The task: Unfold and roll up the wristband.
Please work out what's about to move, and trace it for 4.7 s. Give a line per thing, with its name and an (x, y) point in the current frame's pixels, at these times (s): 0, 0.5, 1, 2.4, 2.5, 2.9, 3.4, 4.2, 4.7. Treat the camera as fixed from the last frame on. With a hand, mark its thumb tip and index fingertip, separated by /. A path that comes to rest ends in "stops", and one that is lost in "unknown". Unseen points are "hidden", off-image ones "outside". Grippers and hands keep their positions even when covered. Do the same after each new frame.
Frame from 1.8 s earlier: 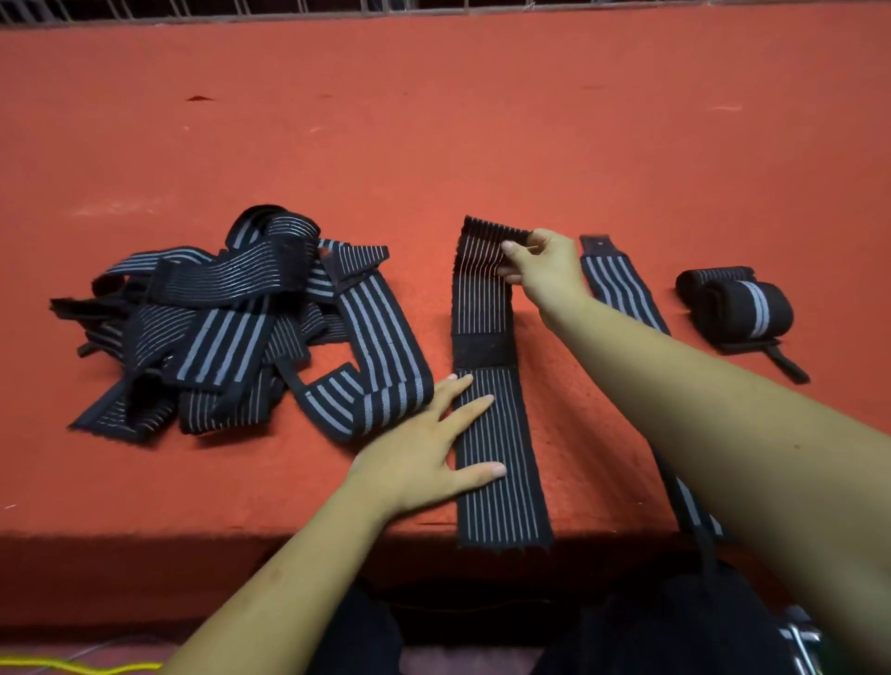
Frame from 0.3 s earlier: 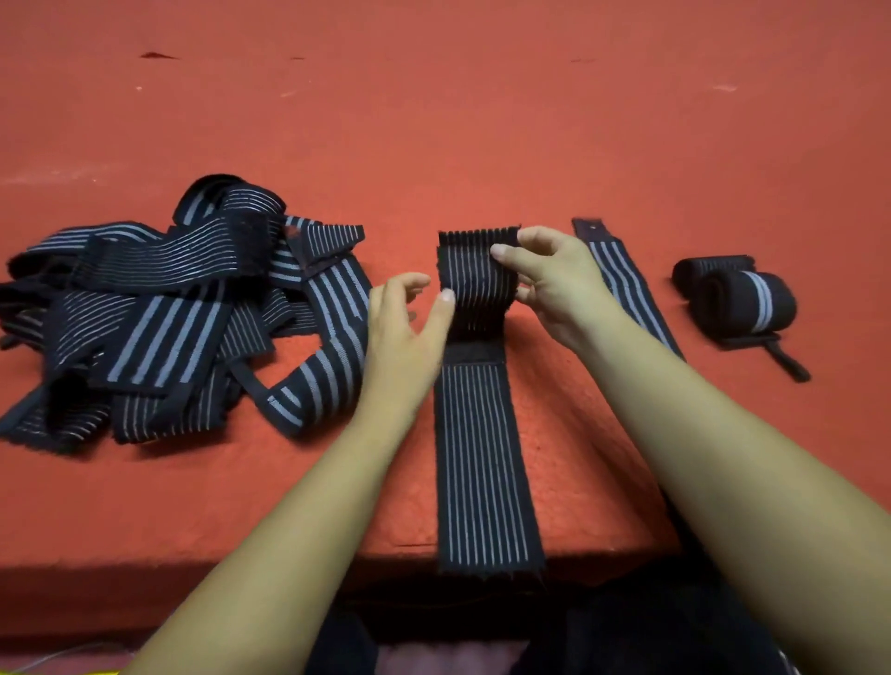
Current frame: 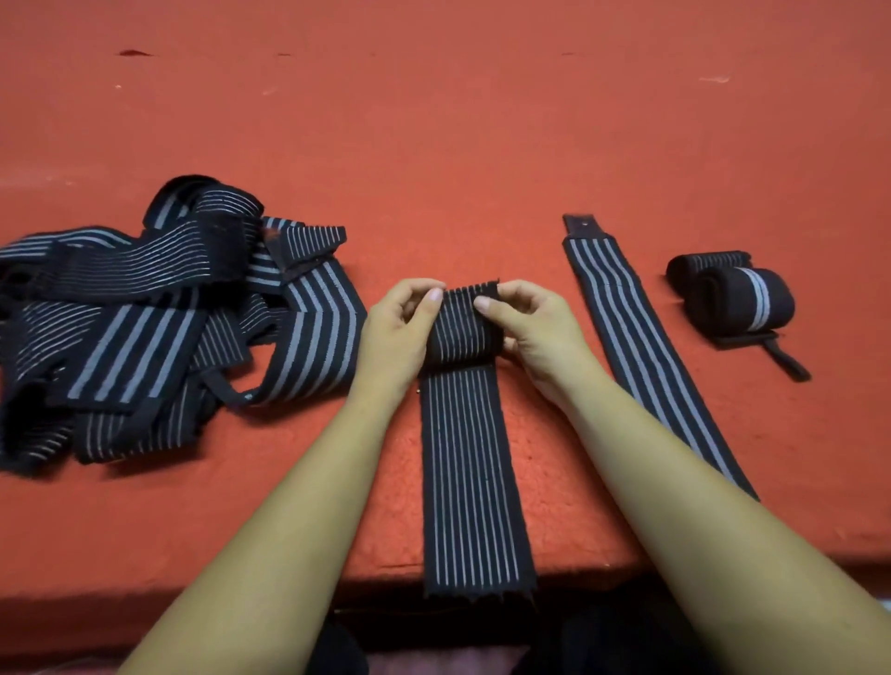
black thin-striped wristband: (464, 390) (463, 393) (462, 392) (464, 379) (464, 380) (464, 379) (467, 366) (471, 351) (473, 343)
left hand: (435, 295)/(446, 293) (449, 299)/(452, 293) (442, 301)/(450, 295) (452, 295)/(463, 285) (444, 285)/(463, 281) (443, 284)/(452, 271) (447, 298)/(450, 270) (453, 290)/(456, 282) (455, 291)/(464, 288)
right hand: (477, 301)/(479, 301) (478, 306)/(476, 298) (475, 299)/(473, 294) (482, 298)/(478, 283) (483, 300)/(481, 281) (478, 303)/(481, 279) (480, 297)/(479, 280) (478, 314)/(479, 280) (478, 302)/(477, 289)

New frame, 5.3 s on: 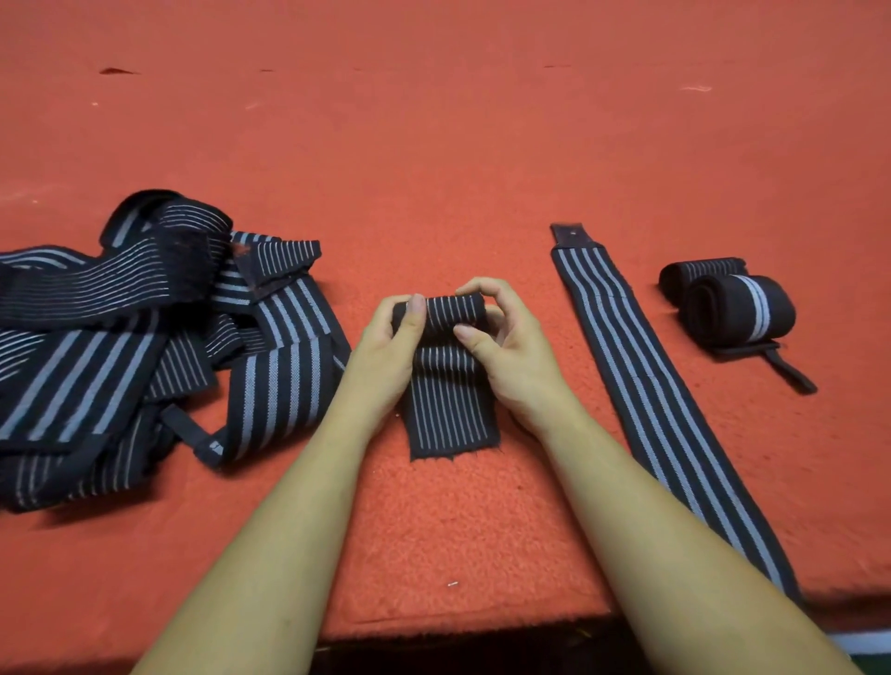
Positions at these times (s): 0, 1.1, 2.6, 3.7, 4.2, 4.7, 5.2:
black thin-striped wristband: (448, 351) (462, 310) (651, 344) hidden (815, 376) stops
wide-striped wrist wrap with thumb loop: (281, 383) (281, 383) (281, 383) (281, 383) (281, 383) (381, 341) (451, 372)
left hand: (425, 294)/(433, 302) (448, 326)/(429, 313) (639, 343)/(602, 294) (598, 324)/(591, 312) (288, 398)/(286, 394) (372, 376)/(376, 380) (436, 318)/(447, 304)
right hand: (455, 331)/(455, 297) (475, 319)/(479, 276) (659, 338)/(654, 316) (781, 342)/(776, 319) (342, 407)/(390, 373) (404, 307)/(415, 299) (492, 244)/(477, 291)

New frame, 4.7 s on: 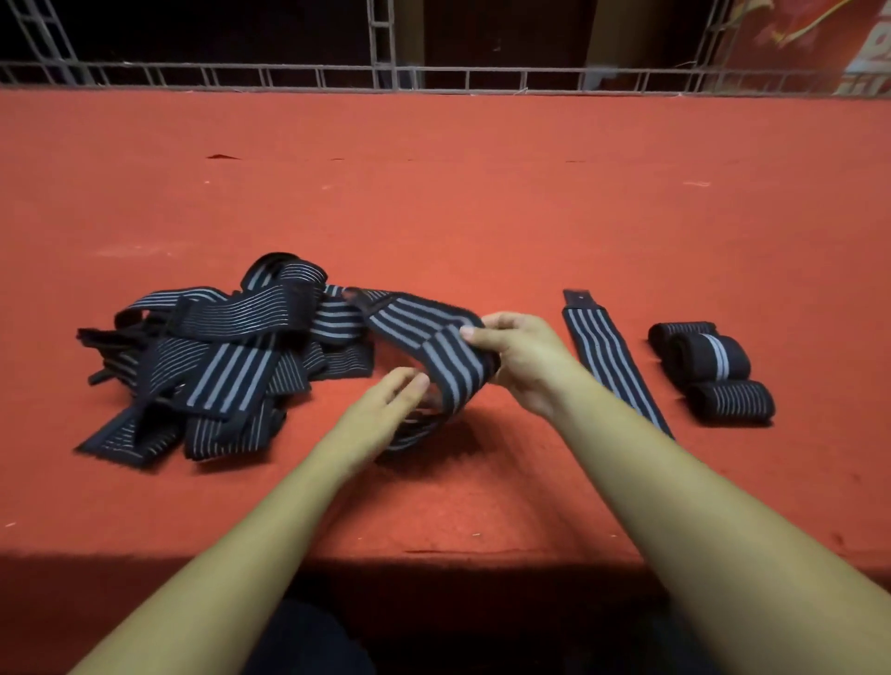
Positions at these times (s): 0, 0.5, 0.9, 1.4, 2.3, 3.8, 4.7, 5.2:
wide-striped wrist wrap with thumb loop: (443, 355) (486, 374) (474, 408) (519, 405) (519, 472) (554, 415) (584, 395) (596, 357)
black thin-striped wristband: (370, 298) (370, 298) (370, 298) (370, 298) (382, 347) (433, 338) stops
left hand: (435, 377)/(433, 385) (478, 343)/(486, 335) (429, 332)/(455, 352) (507, 418)/(492, 405) (396, 354)/(407, 356) (514, 305)/(510, 313) (581, 335)/(556, 342) (552, 436)/(562, 433)
right hand: (456, 336)/(464, 332) (516, 298)/(505, 327) (507, 400)/(521, 399) (512, 373)/(509, 391) (468, 398)/(480, 413) (537, 327)/(536, 335) (592, 329)/(597, 323) (679, 255)/(682, 246)

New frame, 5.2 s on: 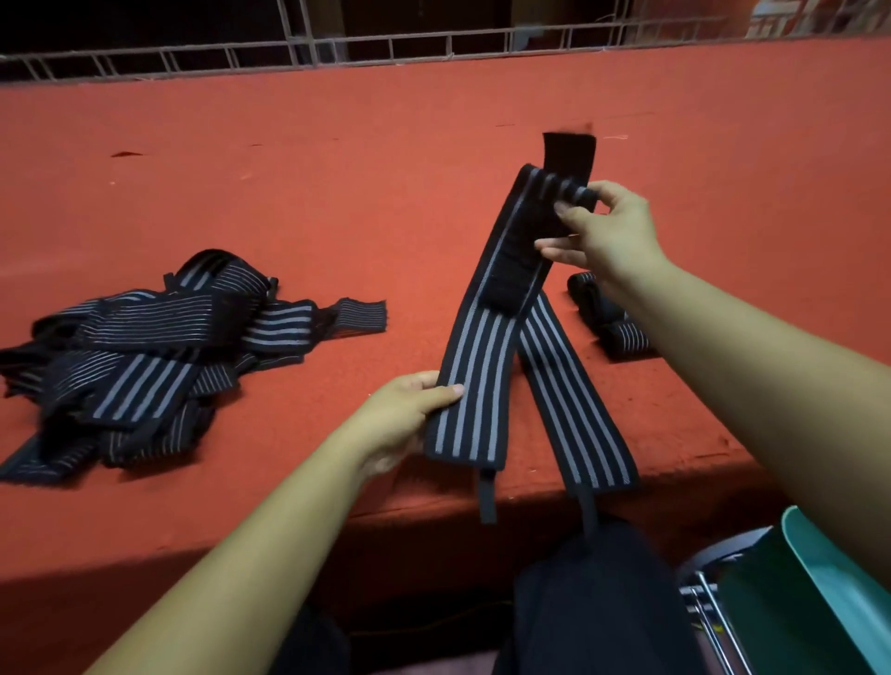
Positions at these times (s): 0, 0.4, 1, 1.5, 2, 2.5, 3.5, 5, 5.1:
wide-striped wrist wrap with thumb loop: (494, 313) (530, 333) (559, 358) (478, 364) (464, 381) (398, 389) (408, 385) (423, 348) (422, 345)
wide-striped wrist wrap with thumb loop: (567, 383) (567, 383) (567, 383) (468, 409) (416, 408) (358, 408) (379, 378) (329, 313) (320, 302)
left hand: (463, 392)/(475, 388) (535, 404)/(546, 398) (581, 435)/(575, 424) (416, 457)/(417, 446) (406, 466)/(393, 438) (358, 418)/(339, 372) (407, 408)/(392, 367) (367, 179)/(403, 189) (377, 176)/(402, 193)
right hand: (558, 208)/(560, 198) (553, 236)/(555, 227) (573, 275)/(576, 264) (533, 276)/(539, 268) (523, 292)/(531, 276) (482, 338)/(488, 326) (498, 287)/(507, 294) (409, 188)/(412, 203) (404, 186)/(416, 198)

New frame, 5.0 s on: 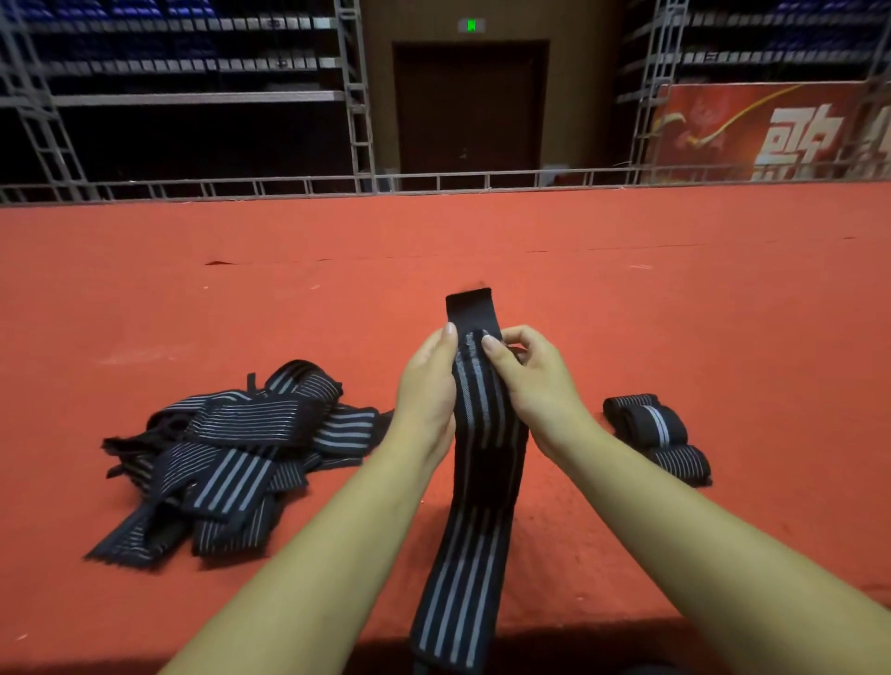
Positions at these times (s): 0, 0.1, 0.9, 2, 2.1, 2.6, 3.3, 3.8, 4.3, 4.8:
wide-striped wrist wrap with thumb loop: (487, 466) (487, 464) (489, 462) (482, 456) (484, 459) (473, 444) (477, 430) (478, 423) (477, 400) (480, 404)
wide-striped wrist wrap with thumb loop: (487, 470) (487, 468) (488, 467) (481, 461) (483, 464) (472, 449) (477, 435) (478, 427) (477, 404) (480, 407)
left hand: (452, 330)/(476, 336) (461, 330)/(476, 340) (476, 334)/(487, 338) (478, 366)/(490, 354) (478, 364)/(488, 355) (456, 374)/(461, 342) (470, 370)/(451, 341) (461, 360)/(467, 345) (469, 386)/(454, 330) (461, 403)/(448, 335)
right hand: (485, 340)/(485, 349) (481, 338)/(489, 345) (493, 326)/(489, 338) (498, 342)/(486, 317) (501, 349)/(485, 327) (478, 370)/(485, 325) (481, 368)/(486, 336) (493, 399)/(494, 349) (502, 359)/(498, 331) (493, 387)/(490, 348)

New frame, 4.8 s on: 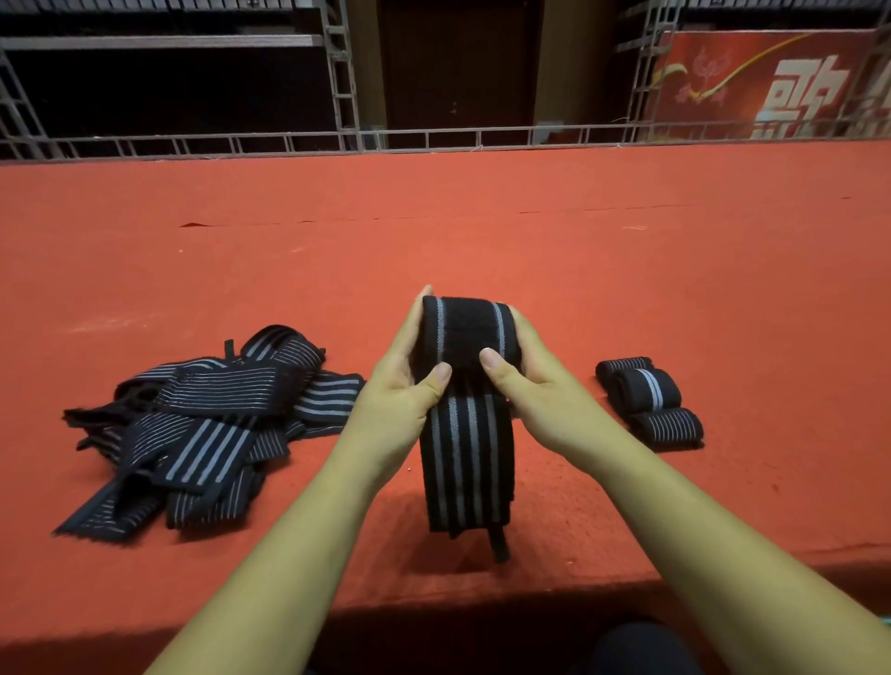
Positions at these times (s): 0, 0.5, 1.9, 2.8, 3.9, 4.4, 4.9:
wide-striped wrist wrap with thumb loop: (468, 369) (479, 380) (536, 405) (672, 451) (710, 470) stops
wide-striped wrist wrap with thumb loop: (468, 373) (479, 384) (536, 408) (672, 454) (711, 473) stops
left hand: (448, 368)/(433, 295) (458, 329)/(469, 324) (512, 387)/(525, 381) (692, 479)/(667, 431) (357, 403)/(356, 386) (350, 422)/(334, 390) (356, 417)/(344, 383)
right hand: (483, 351)/(479, 309) (500, 383)/(503, 322) (557, 442)/(557, 380) (706, 451)/(712, 421) (454, 415)/(464, 391) (381, 395)/(401, 378) (404, 396)/(404, 400)

